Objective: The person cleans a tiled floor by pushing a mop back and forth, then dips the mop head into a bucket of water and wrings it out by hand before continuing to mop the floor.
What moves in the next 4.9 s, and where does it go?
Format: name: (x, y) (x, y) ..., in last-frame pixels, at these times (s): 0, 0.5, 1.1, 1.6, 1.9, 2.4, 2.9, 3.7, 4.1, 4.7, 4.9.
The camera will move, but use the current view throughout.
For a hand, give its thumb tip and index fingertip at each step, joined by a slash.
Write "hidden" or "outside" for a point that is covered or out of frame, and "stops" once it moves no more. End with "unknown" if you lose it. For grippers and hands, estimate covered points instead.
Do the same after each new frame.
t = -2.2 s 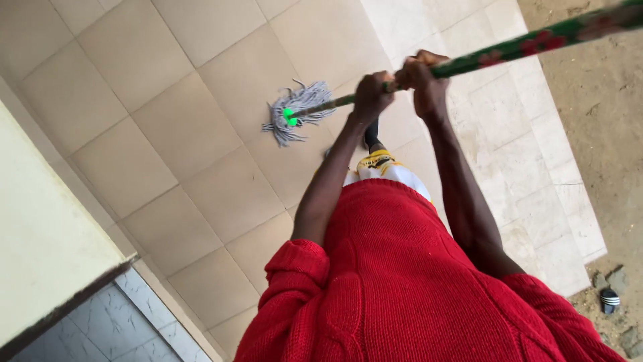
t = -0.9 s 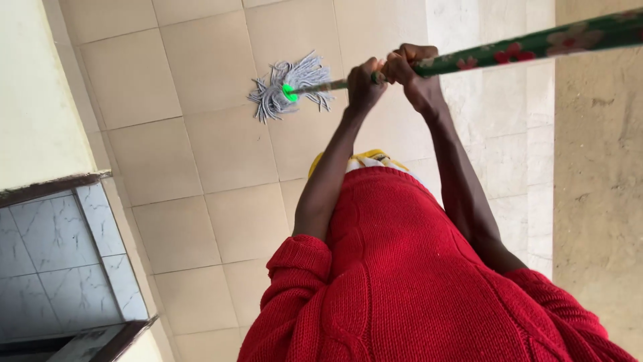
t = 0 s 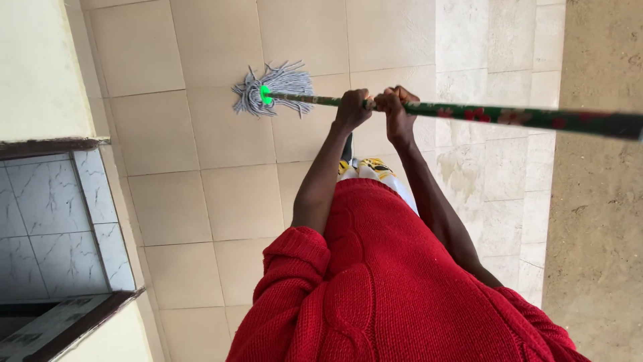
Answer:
string mop with green floral handle: (333, 102) (375, 127) (274, 141) (267, 151) (227, 162) (256, 157) (234, 176) (219, 186) (287, 171) (280, 187) (262, 186)
left hand: (373, 101)/(366, 103) (421, 137)/(416, 131) (323, 136)/(318, 132) (316, 157)/(312, 153) (276, 155)/(268, 158) (310, 163)/(303, 158) (292, 167)/(283, 164) (274, 173)/(265, 175) (345, 169)/(338, 165) (332, 197)/(326, 190) (316, 189)/(309, 186)
right hand: (390, 92)/(395, 107) (445, 135)/(446, 154) (309, 144)/(310, 158) (302, 162)/(307, 177) (244, 179)/(250, 189) (291, 166)/(295, 181) (256, 183)/(261, 197) (248, 188)/(255, 201) (324, 183)/(326, 201) (317, 196)/(319, 214) (303, 194)/(305, 209)

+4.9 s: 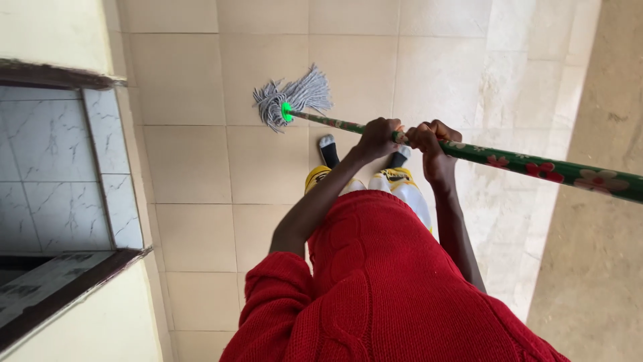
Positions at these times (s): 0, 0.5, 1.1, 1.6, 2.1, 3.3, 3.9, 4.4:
string mop with green floral handle: (356, 128) (476, 151) (496, 155) (472, 151) (574, 146) (615, 126) (574, 109) (642, 70)
left hand: (402, 140)/(396, 136) (517, 174)/(516, 165) (529, 175)/(529, 163) (498, 164)/(496, 156) (579, 187)/(578, 174) (614, 158)/(615, 150) (585, 129)/(579, 130) outside/(632, 86)
right hand: (427, 130)/(431, 145) (577, 173)/(574, 190) (603, 166)/(602, 184) (561, 165)/(562, 178) outside/(634, 195) outside outside outside

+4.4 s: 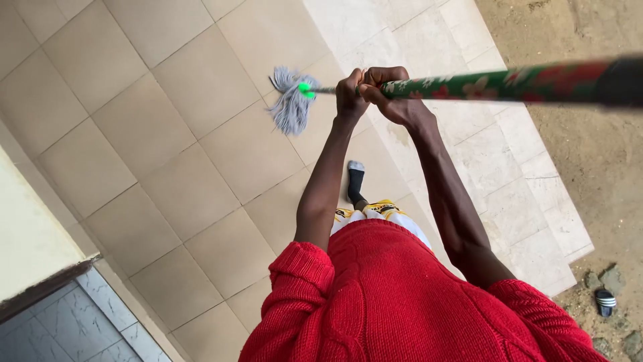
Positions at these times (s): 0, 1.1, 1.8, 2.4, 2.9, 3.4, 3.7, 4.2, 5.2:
string mop with green floral handle: (331, 90) (398, 150) (301, 218) (318, 207) (324, 220) (354, 239) (391, 247) (330, 269) (323, 318)
left hand: (374, 78)/(362, 85) (444, 165)/(434, 157) (344, 213)/(336, 211) (368, 204)/(359, 199) (368, 211)/(363, 210) (397, 232)/(390, 230) (431, 245)/(427, 240) (367, 247)/(361, 248) (369, 297)/(360, 293)
right hand: (364, 89)/(373, 99) (450, 154)/(459, 172) (345, 213)/(354, 223) (354, 233)/(360, 247) (372, 227)/(377, 239) (411, 256)/(414, 269) (453, 276)/(460, 292) (375, 275)/(383, 284) (362, 348)/(372, 360)

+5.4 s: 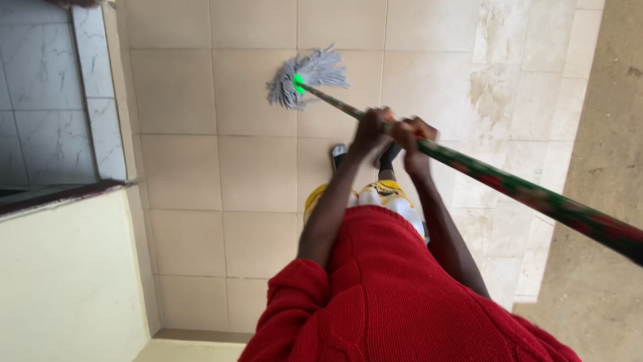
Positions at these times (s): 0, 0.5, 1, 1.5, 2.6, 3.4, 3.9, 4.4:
string mop with green floral handle: (355, 113) (371, 120) (309, 123) (285, 126) (271, 140) (399, 129) (387, 146) (439, 151)
left hand: (399, 125)/(388, 121) (417, 131)/(411, 125) (353, 126)/(345, 122) (332, 126)/(319, 127) (312, 131)/(306, 136) (443, 124)/(434, 123) (429, 140)/(417, 145) (488, 154)/(472, 150)
right hand: (404, 124)/(405, 138) (430, 129)/(430, 146) (357, 123)/(358, 135) (322, 128)/(331, 139) (302, 151)/(313, 158) (459, 127)/(460, 143) (455, 143)/(455, 157) (513, 156)/(518, 175)

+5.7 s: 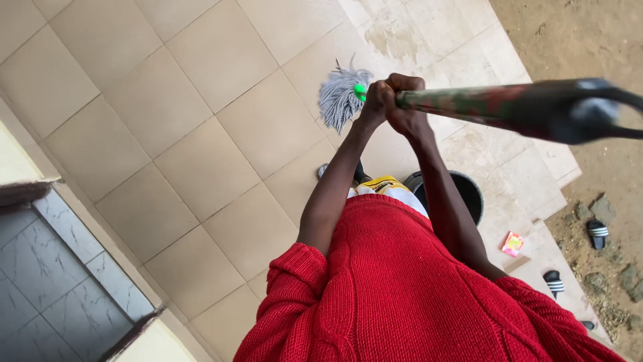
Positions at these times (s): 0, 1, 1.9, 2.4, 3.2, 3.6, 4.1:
string mop with green floral handle: (404, 100) (376, 126) (391, 49) (379, 49) outside (441, 3) outside
left hand: (406, 96)/(398, 94) (415, 133)/(415, 127) (428, 54)/(426, 54) (410, 53)/(406, 55) outside (474, 19)/(460, 20) outside
right hand: (383, 85)/(391, 101) (424, 119)/(425, 138) (447, 28)/(450, 46) (451, 7)/(454, 20) outside outside outside

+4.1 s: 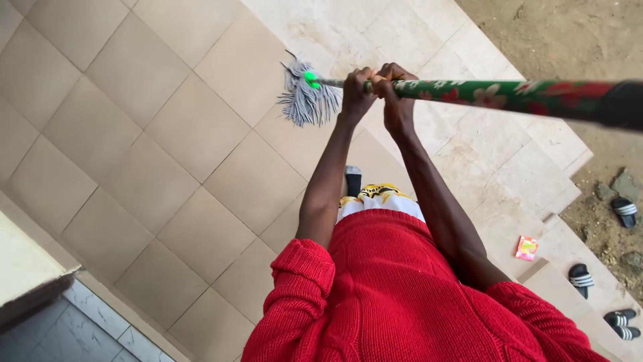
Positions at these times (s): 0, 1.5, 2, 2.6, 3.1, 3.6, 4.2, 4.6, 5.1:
string mop with green floral handle: (339, 83) (301, 243) (330, 222) (289, 237) (289, 251) (294, 248) (317, 261) (336, 276) (285, 323)
left hand: (381, 81)/(370, 84) (344, 219)/(340, 222) (378, 210)/(372, 206) (330, 209)/(325, 211) (331, 212)/(325, 216) (331, 217)/(328, 220) (356, 226)/(352, 228) (372, 246)/(370, 246) (321, 282)/(315, 287)
right hand: (378, 83)/(385, 97) (343, 232)/(352, 244) (377, 238)/(384, 254) (319, 230)/(330, 241) (310, 246)/(319, 257) (328, 232)/(337, 239) (357, 257)/(368, 271) (378, 283)/(384, 295) (313, 335)/(323, 337)

